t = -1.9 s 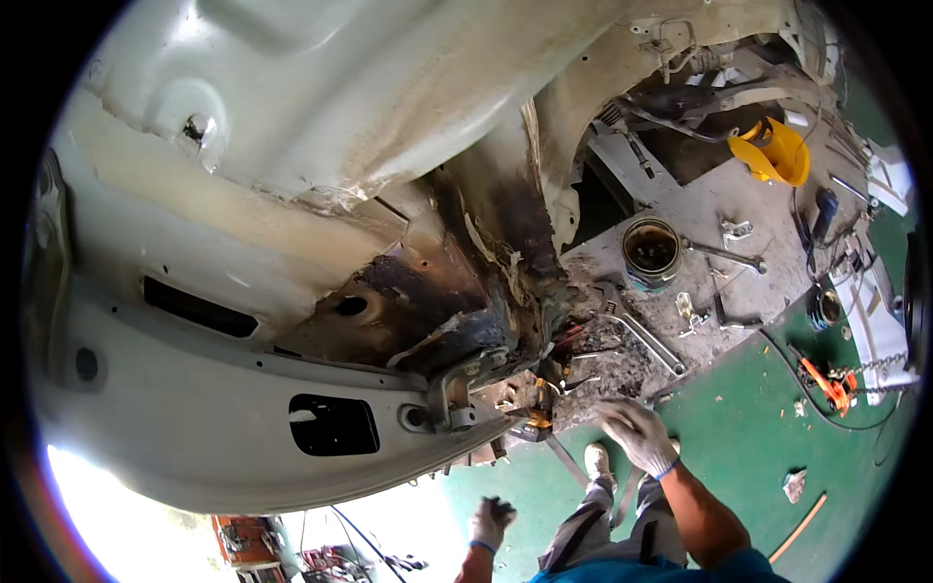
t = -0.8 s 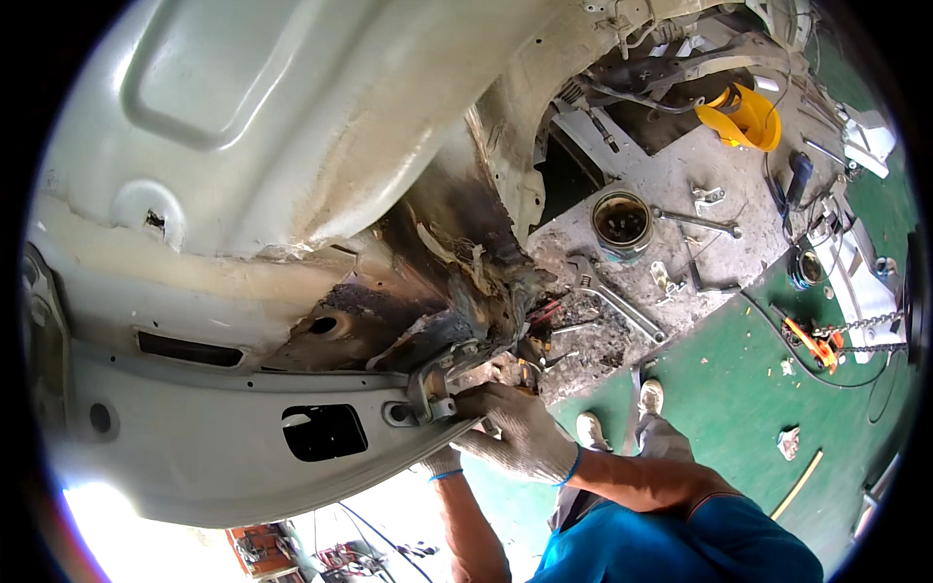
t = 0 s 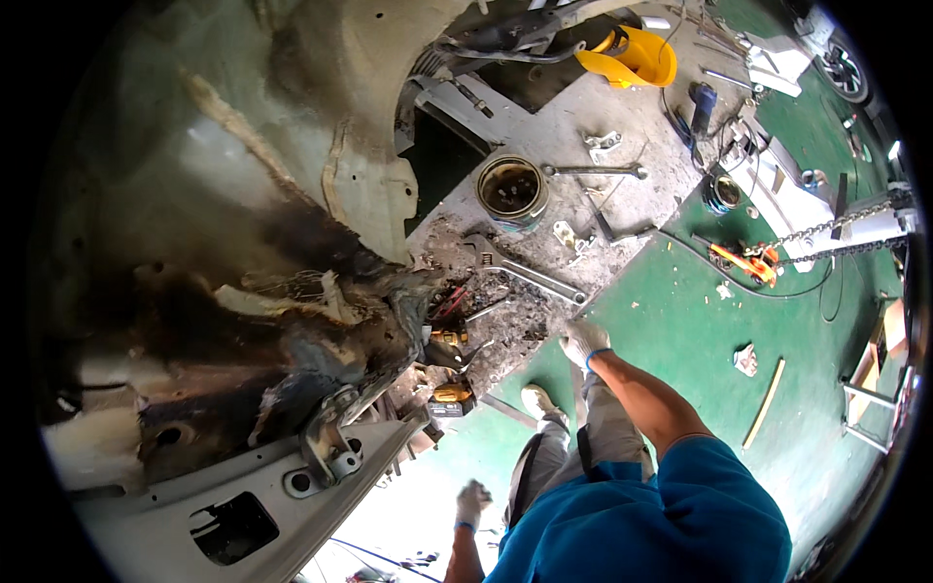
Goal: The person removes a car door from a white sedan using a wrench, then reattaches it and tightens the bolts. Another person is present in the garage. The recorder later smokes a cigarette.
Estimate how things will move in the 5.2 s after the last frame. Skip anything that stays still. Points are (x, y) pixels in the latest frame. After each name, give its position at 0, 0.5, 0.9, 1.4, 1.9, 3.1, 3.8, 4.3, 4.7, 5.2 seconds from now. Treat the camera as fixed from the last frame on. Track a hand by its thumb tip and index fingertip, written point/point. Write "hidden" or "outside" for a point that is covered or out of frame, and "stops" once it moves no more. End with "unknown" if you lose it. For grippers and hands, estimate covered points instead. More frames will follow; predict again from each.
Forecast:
small silver wrench: (488, 308) (488, 308) (488, 308) (492, 333) (524, 315) (480, 508) (523, 487) (562, 403) (566, 432) outside
left hand: (469, 480)/(481, 484) (472, 516)/(484, 518) (569, 516)/(572, 515) (569, 525)/(572, 522) (573, 522)/(577, 521) (538, 482)/(536, 482) (545, 455)/(550, 454) (560, 504)/(556, 500) (499, 516)/(505, 517) (482, 435)/(486, 424)
right hand: (560, 337)/(568, 333) (565, 277)/(569, 275) (503, 304)/(499, 293) (512, 309)/(511, 303) (530, 304)/(537, 304) (533, 360)/(532, 366) (546, 328)/(551, 333) (569, 361)/(579, 367) (561, 396)/(566, 398) (554, 376)/(553, 376)

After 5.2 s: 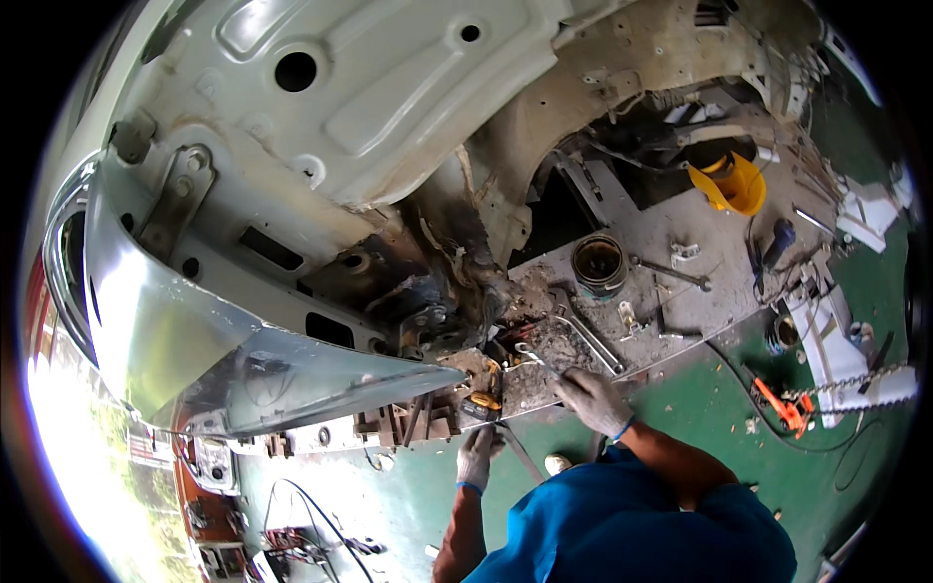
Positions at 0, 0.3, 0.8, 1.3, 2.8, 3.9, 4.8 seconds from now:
dark unpainted car door: (219, 343) (219, 343) (219, 343) (211, 320) (216, 353) stops
small silver wrench: (538, 361) (465, 346) (448, 336) (461, 330) (451, 334) (448, 340) (437, 344)
left hand: (486, 429)/(493, 426) (478, 400)/(478, 389) (505, 368)/(454, 340) (507, 366)/(465, 334) (397, 405)/(427, 379) (391, 406)/(420, 375) (391, 406)/(420, 376)
right hand: (558, 388)/(558, 390) (488, 369)/(484, 358) (469, 351)/(456, 345) (487, 343)/(488, 334) (475, 350)/(480, 346) (460, 361)/(457, 355) (485, 329)/(501, 324)

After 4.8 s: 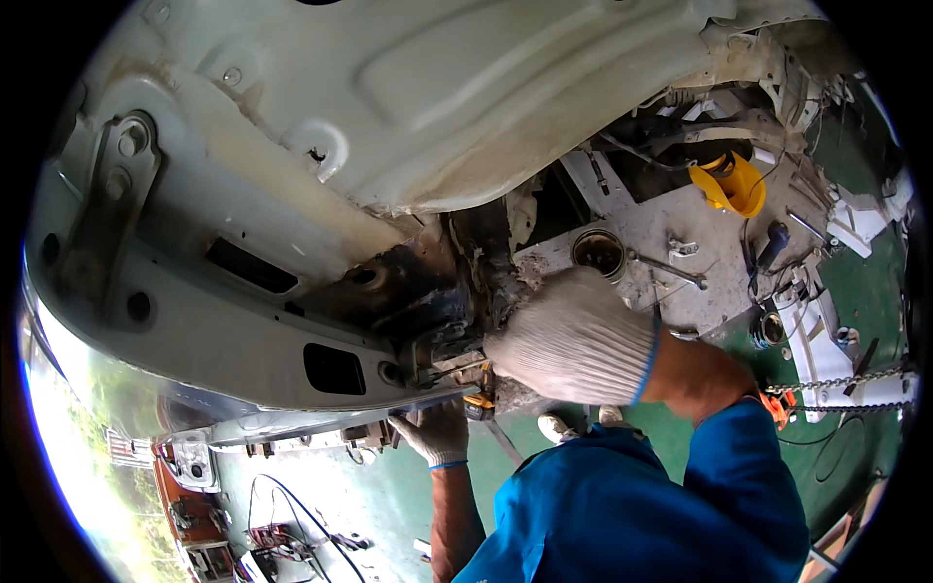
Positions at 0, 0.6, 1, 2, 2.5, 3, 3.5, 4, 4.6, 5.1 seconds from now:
dark unpainted car door: (189, 372) (185, 373) (187, 377) (186, 372) (192, 370) (189, 365) (176, 373) (183, 366) (251, 266) (278, 192)
small silver wrench: (462, 367) (481, 345) (491, 336) (444, 369) (471, 338) (513, 333) (500, 381) (443, 403) (418, 449) (407, 468)
left hand: (387, 415)/(417, 381) (388, 414)/(418, 382) (387, 416)/(418, 384) (386, 416)/(419, 381) (387, 414)/(419, 383) (387, 414)/(420, 381) (368, 418)/(386, 383) (370, 417)/(388, 381) (393, 393)/(425, 363) (382, 507)/(394, 501)
right hand: (520, 350)/(536, 343) (502, 370)/(498, 355) (525, 342)/(538, 333) (458, 367)/(452, 364) (497, 350)/(519, 340) (546, 351)/(544, 335) (493, 396)/(499, 380) (462, 398)/(470, 385) (521, 436)/(529, 429) (412, 478)/(413, 471)

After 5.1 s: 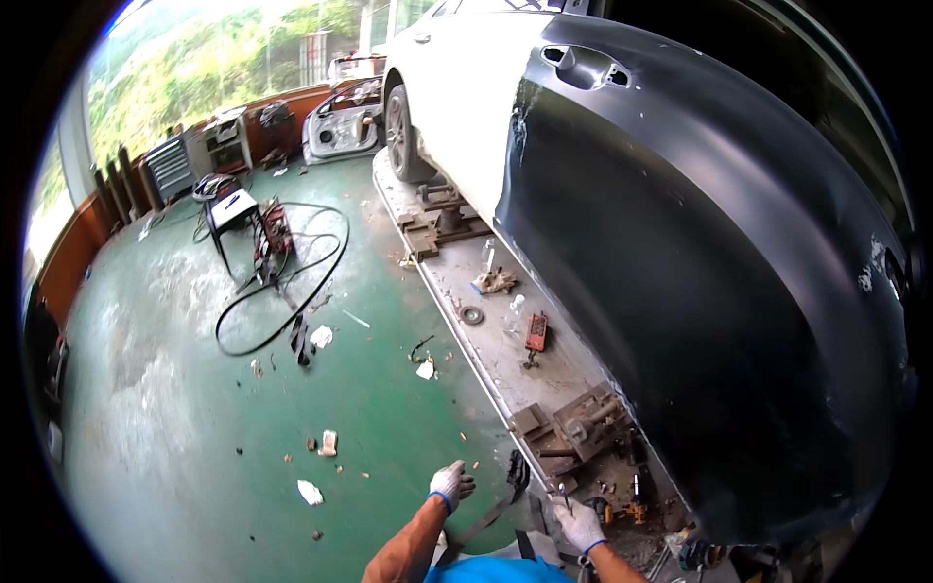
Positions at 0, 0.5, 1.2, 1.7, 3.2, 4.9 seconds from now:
dark unpainted car door: (707, 277) (707, 277) (559, 133) (555, 108) (587, 112) (599, 127)
small silver wrench: (564, 497) (630, 256) (550, 42) (549, 40) (544, 56) (578, 3)
left hand: (463, 459)/(469, 467) (480, 297)/(486, 306) (492, 228)/(500, 236) (487, 231)/(495, 237) (491, 240)/(497, 246) (491, 249)/(499, 252)
right hand: (560, 507)/(557, 502) (594, 268)/(586, 250) (540, 55)/(559, 48) (539, 51)/(559, 49) (538, 62)/(547, 58) (578, 6)/(594, 15)

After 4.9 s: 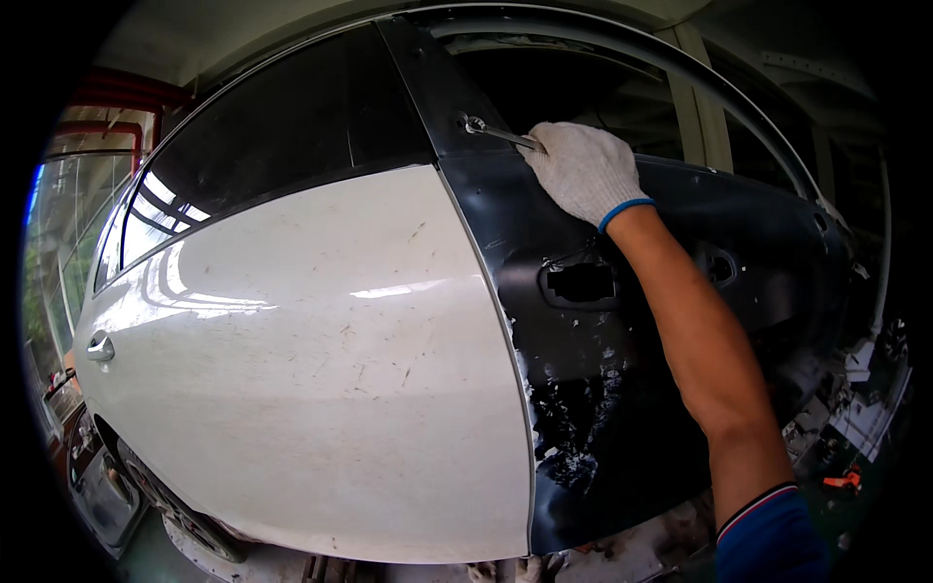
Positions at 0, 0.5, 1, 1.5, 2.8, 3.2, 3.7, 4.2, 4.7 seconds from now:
dark unpainted car door: (656, 343) (657, 342) (640, 385) (649, 380) (667, 344) (670, 334) (650, 338) (635, 351) (647, 353)
small silver wrench: (504, 134) (506, 137) hidden hidden (510, 149) (544, 137) (555, 134) (536, 124) hidden
left hand: (536, 557)/(535, 548) (538, 562)/(542, 549) (526, 560)/(530, 544) (525, 563)/(523, 547) (569, 378)/(577, 333) (537, 146)/(512, 141) (547, 148)/(512, 134) (531, 150)/(505, 131) (505, 176)/(502, 167)
right hand: (529, 142)/(546, 155) (521, 144)/(539, 151) (528, 132)/(550, 135) unknown

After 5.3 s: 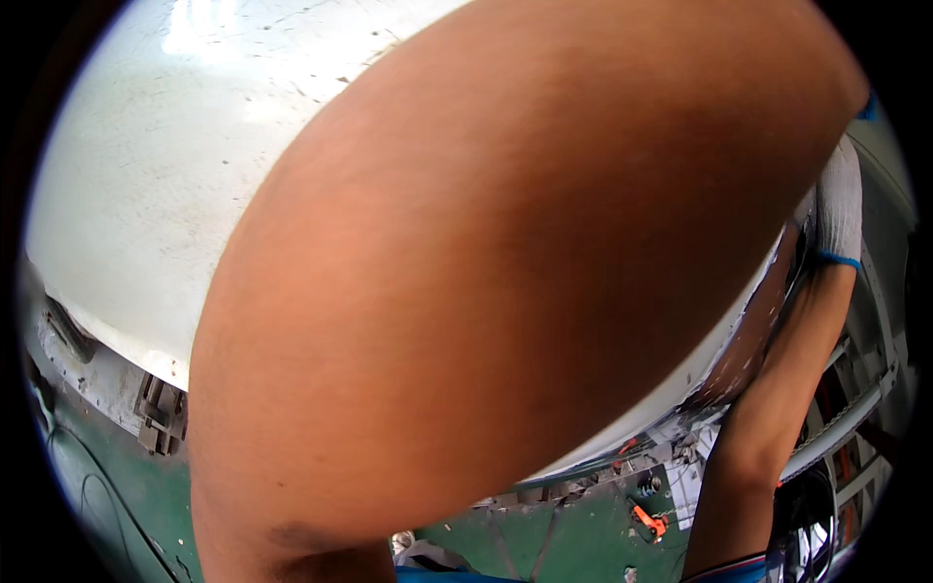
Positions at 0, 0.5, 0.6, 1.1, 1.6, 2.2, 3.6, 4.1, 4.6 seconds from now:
dark unpainted car door: (736, 350) (744, 342) (707, 330) (671, 333) (699, 327) (677, 335) (672, 341) (686, 332) (686, 332)
small silver wrench: hidden hidden hidden (794, 68) (808, 70) hidden (752, 61) (818, 207) hidden
left hand: (779, 72)/(756, 53) (757, 67)/(739, 50) (757, 68)/(740, 51) (724, 125)/(725, 94) (424, 500)/(421, 492) (415, 463)/(413, 449) (383, 453)/(383, 433) stops
right hand: (807, 121)/(795, 106) (789, 108)/(779, 98) (787, 118)/(780, 106) (784, 95)/(777, 100) (797, 90)/(794, 91) (792, 95)/(789, 88) (766, 91)/(754, 101) (818, 243)/(827, 203) (475, 522)/(472, 516)

